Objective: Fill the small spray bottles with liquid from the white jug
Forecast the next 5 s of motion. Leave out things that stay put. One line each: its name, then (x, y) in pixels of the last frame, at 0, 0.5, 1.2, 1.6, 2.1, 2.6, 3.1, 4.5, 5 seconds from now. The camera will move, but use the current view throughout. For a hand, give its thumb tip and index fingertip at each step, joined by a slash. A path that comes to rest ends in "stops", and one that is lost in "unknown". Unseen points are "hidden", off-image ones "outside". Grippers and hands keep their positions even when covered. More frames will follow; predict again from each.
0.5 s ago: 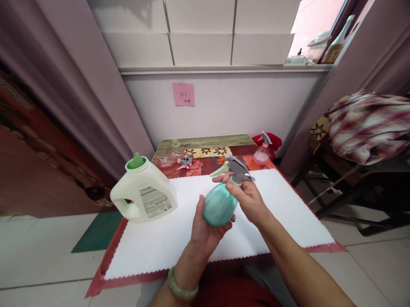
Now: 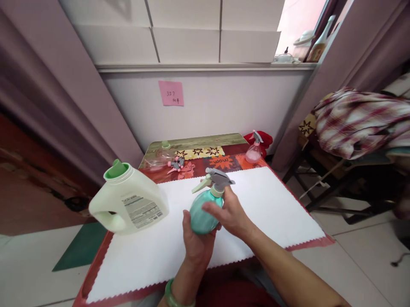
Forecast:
teal spray bottle: (208, 207) (223, 196) (265, 160) (263, 160) (263, 165) stops
clear pink spray bottle with pink trigger: (160, 165) (160, 165) (160, 165) (160, 165) (160, 165) (160, 165) (156, 166) (191, 176) (203, 175)
left hand: (186, 207)/(204, 202) (209, 202)/(215, 193) (207, 207)/(200, 194) (207, 208)/(200, 194) (199, 213)/(195, 199) (197, 218)/(195, 203) (200, 216)/(194, 203) (203, 184)/(185, 172) (213, 194)/(189, 172)
right hand: (202, 203)/(208, 189) (212, 216)/(225, 192) (259, 168)/(271, 157) (260, 165)/(270, 159) (256, 172)/(267, 163) (181, 165)/(181, 165) (167, 169)/(168, 165) (216, 137)/(213, 132) (206, 146)/(204, 157)

